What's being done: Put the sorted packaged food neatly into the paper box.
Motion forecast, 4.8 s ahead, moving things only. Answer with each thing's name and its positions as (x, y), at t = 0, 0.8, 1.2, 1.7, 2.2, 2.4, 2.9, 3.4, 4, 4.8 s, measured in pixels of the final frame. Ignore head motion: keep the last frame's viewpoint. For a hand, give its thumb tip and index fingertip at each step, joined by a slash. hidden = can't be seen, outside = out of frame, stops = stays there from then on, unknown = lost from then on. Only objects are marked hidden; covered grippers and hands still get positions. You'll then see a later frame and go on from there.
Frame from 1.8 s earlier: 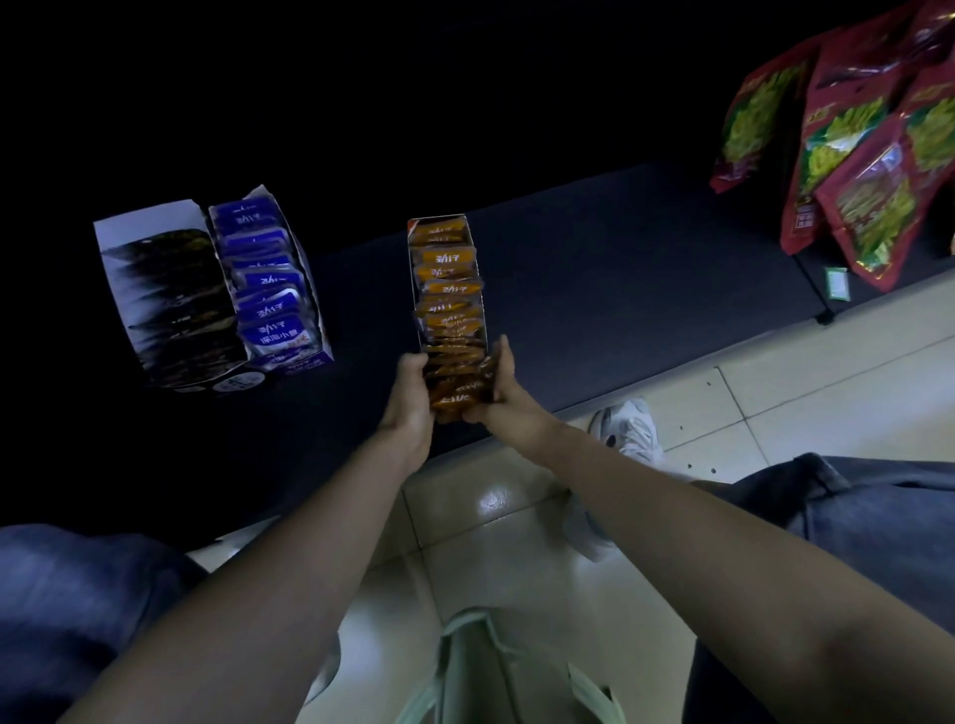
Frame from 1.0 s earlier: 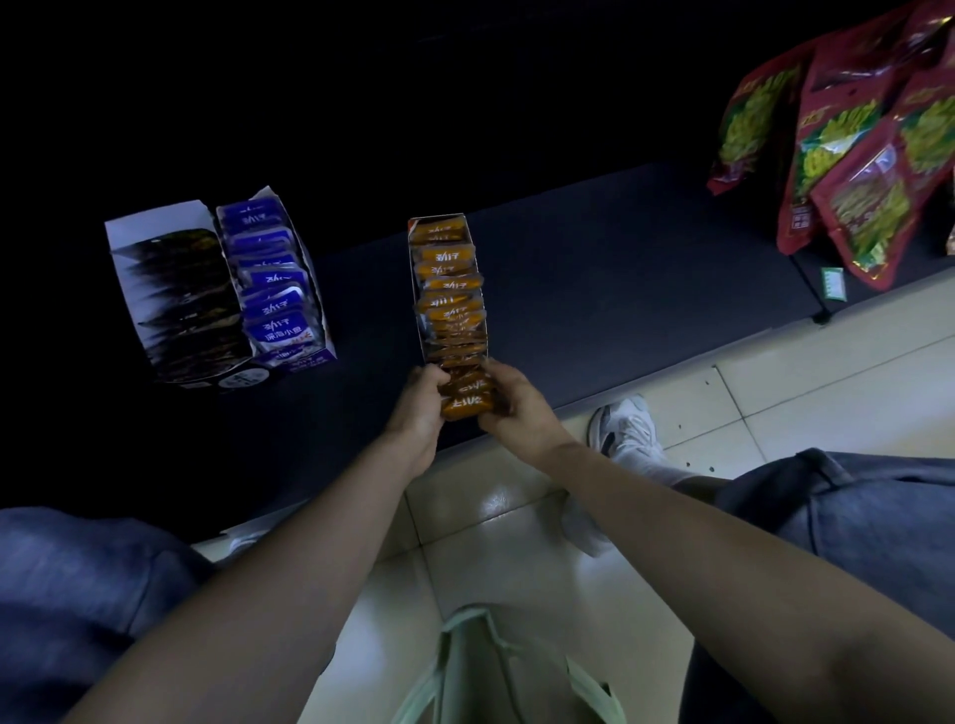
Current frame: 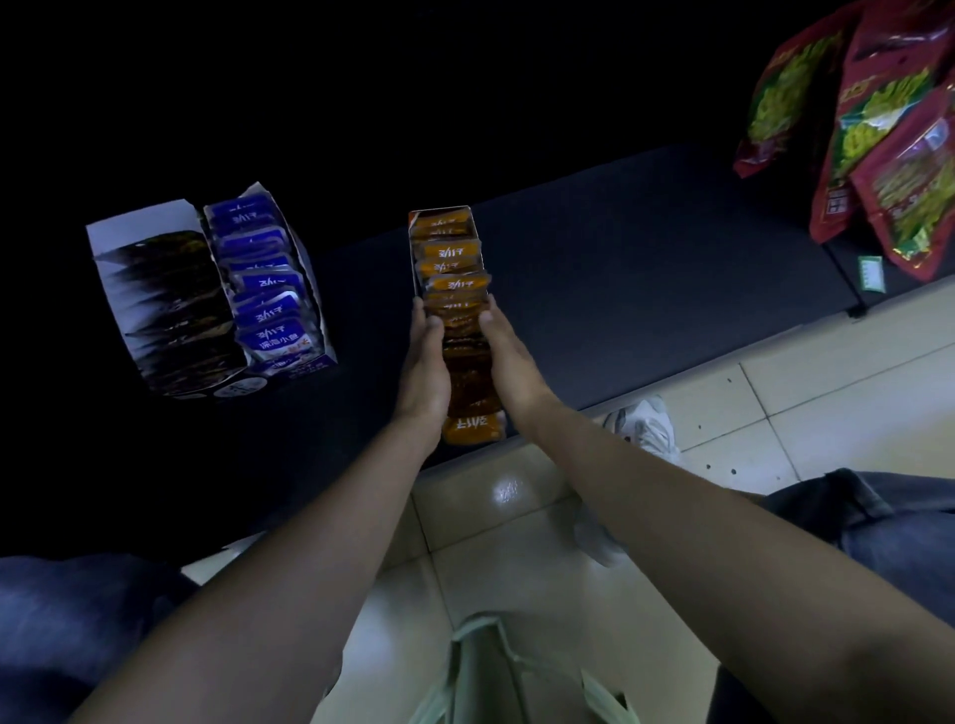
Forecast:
left hand: (434, 314)/(418, 289) (428, 291)/(408, 267) (449, 306)/(430, 267) (442, 295)/(425, 249) (445, 293)/(423, 240) (442, 279)/(423, 228) (425, 306)/(409, 251) (436, 307)/(441, 297) (440, 310)/(445, 298) (429, 324)/(430, 319)
right hand: (479, 311)/(477, 290) (472, 304)/(480, 269) (462, 306)/(459, 264) (451, 291)/(453, 244) (461, 286)/(464, 237) (456, 278)/(461, 223) (500, 281)/(509, 231) (498, 326)/(496, 325) (475, 333)/(477, 332) (485, 317)/(475, 313)

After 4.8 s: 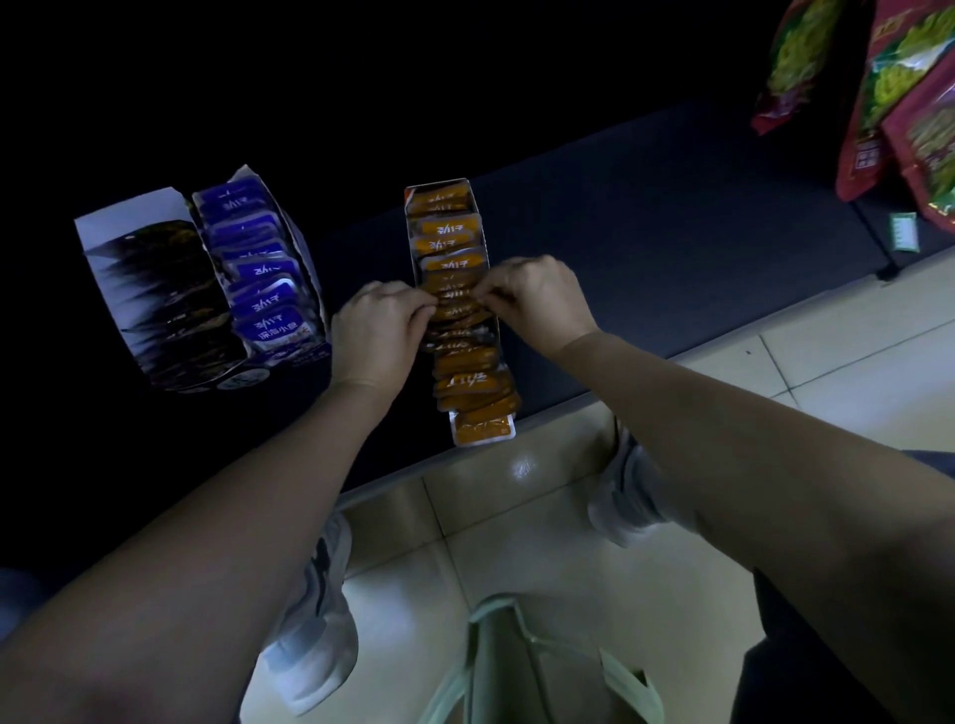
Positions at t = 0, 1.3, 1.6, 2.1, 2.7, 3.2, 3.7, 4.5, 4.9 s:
paper box of orange snack packets: (460, 311) (461, 312) (460, 311) (459, 311) (439, 301) (349, 274) (347, 271) stops
left hand: (430, 307)/(430, 302) (454, 356)/(481, 375) (451, 372)/(475, 386) (455, 371)/(483, 380) (434, 343)/(462, 351) (348, 324)/(369, 324) (330, 320)/(363, 324) (354, 330)/(371, 333) (354, 337)/(367, 331)
right hand: (488, 297)/(478, 294) (490, 403)/(489, 400) (488, 401)/(485, 391) (501, 395)/(488, 387) (475, 309)/(443, 351) (390, 288)/(367, 317) (388, 301)/(367, 315) (383, 305)/(408, 296) (370, 333)/(398, 323)

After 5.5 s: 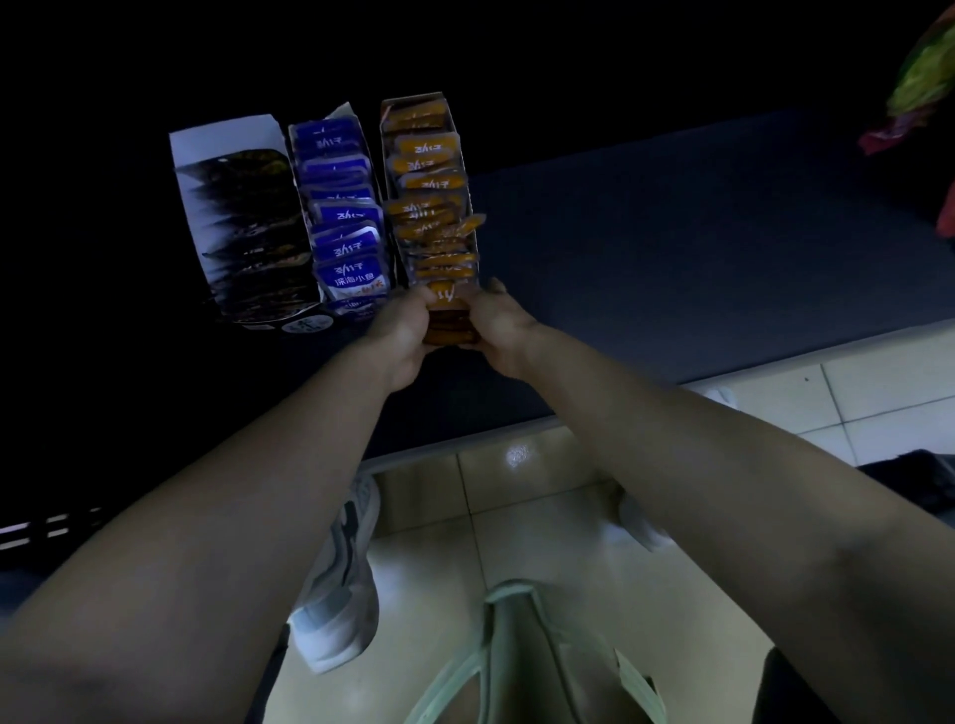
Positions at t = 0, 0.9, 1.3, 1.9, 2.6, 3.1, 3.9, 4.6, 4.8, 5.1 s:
left hand: (435, 293)/(447, 289) (424, 266)/(388, 237) (432, 270)/(396, 239) (422, 293)/(415, 271) (425, 267)/(402, 205) (383, 274)/(376, 235) (412, 258)/(385, 190) (419, 229)/(379, 161) (429, 229)/(393, 164) (415, 195)/(385, 140)
right hand: (451, 280)/(473, 281) (464, 293)/(462, 240) (452, 285)/(456, 219) (458, 298)/(464, 237) (451, 266)/(462, 203) (463, 266)/(480, 228) (441, 248)/(456, 181) (454, 231)/(466, 163) (452, 229)/(466, 163) (451, 192)/(460, 135)

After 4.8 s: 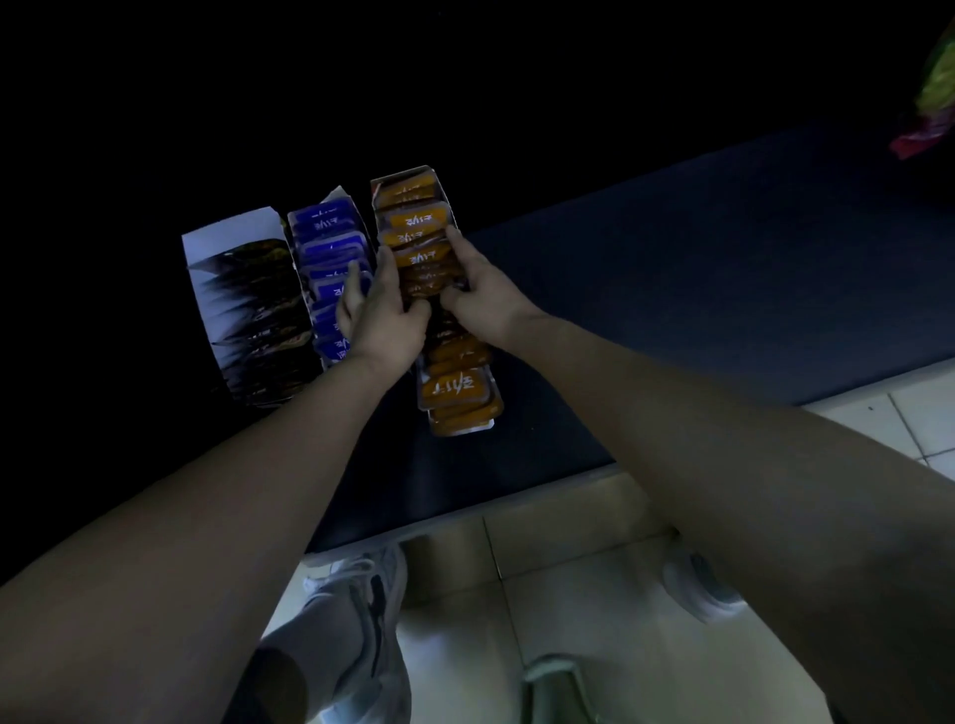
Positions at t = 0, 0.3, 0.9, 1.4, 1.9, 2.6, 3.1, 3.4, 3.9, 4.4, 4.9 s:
left hand: (422, 298)/(383, 239) (406, 266)/(375, 217) (404, 264)/(385, 210) (398, 368)/(411, 358) (421, 380)/(432, 367) (431, 376)/(421, 347) (439, 383)/(452, 384) (429, 383)/(438, 367) (434, 371)/(406, 339) (425, 369)/(402, 329) (439, 370)/(416, 328)
right hand: (445, 295)/(456, 229) (441, 260)/(448, 202) (421, 263)/(435, 200) (497, 342)/(508, 308) (477, 377)/(460, 342) (470, 381)/(453, 377) (472, 367)/(455, 365) (462, 373)/(459, 351) (453, 376)/(457, 338) (459, 350)/(494, 305) (462, 323)/(460, 304)

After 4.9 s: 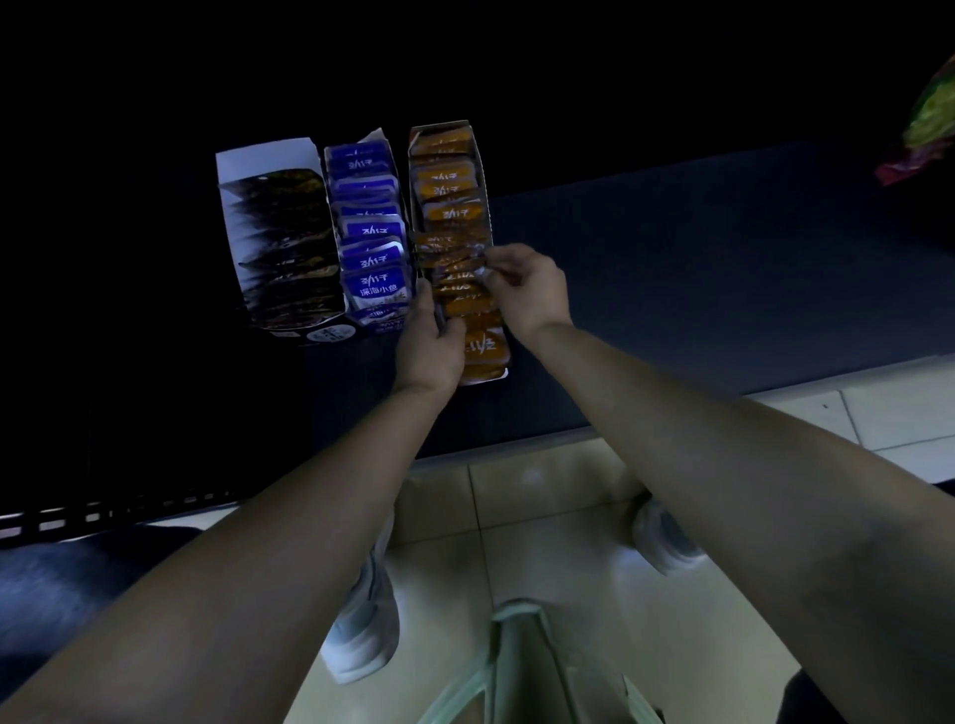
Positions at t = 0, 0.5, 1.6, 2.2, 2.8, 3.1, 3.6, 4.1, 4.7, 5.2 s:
left hand: (461, 315)/(440, 276) (457, 321)/(424, 274) (458, 319)/(432, 293) (447, 312)/(421, 269) (443, 300)/(422, 268) (444, 301)/(420, 272) (447, 299)/(421, 270) (447, 296)/(420, 263) (447, 306)/(416, 274) (447, 306)/(417, 272)
right hand: (487, 275)/(485, 258) (483, 296)/(501, 270) (476, 312)/(500, 262) (472, 266)/(461, 232) (465, 240)/(467, 237) (480, 248)/(478, 246) (487, 254)/(482, 242) (478, 244)/(481, 221) (413, 236)/(461, 192) (415, 231)/(463, 190)

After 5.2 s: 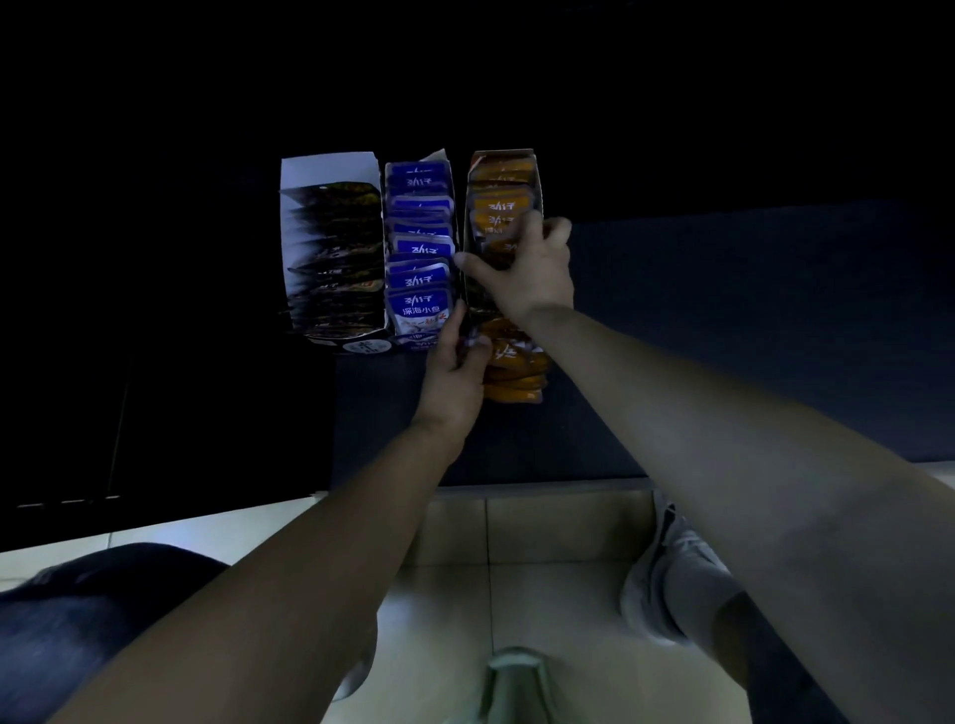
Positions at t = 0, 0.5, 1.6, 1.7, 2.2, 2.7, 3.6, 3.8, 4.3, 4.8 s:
left hand: (485, 337)/(459, 297) (486, 337)/(460, 300) (489, 334)/(465, 300) (488, 332)/(464, 299) (487, 332)/(465, 298) (485, 331)/(464, 297) (488, 332)/(452, 294) (487, 336)/(461, 300) (489, 342)/(466, 307) (488, 341)/(471, 315)
right hand: (462, 256)/(517, 218) (483, 254)/(490, 208) (485, 285)/(483, 277) (486, 287)/(464, 273) (480, 297)/(467, 253) (485, 275)/(495, 219) (528, 286)/(558, 249) (550, 310)/(542, 285) (547, 316)/(529, 297) (533, 298)/(531, 295)

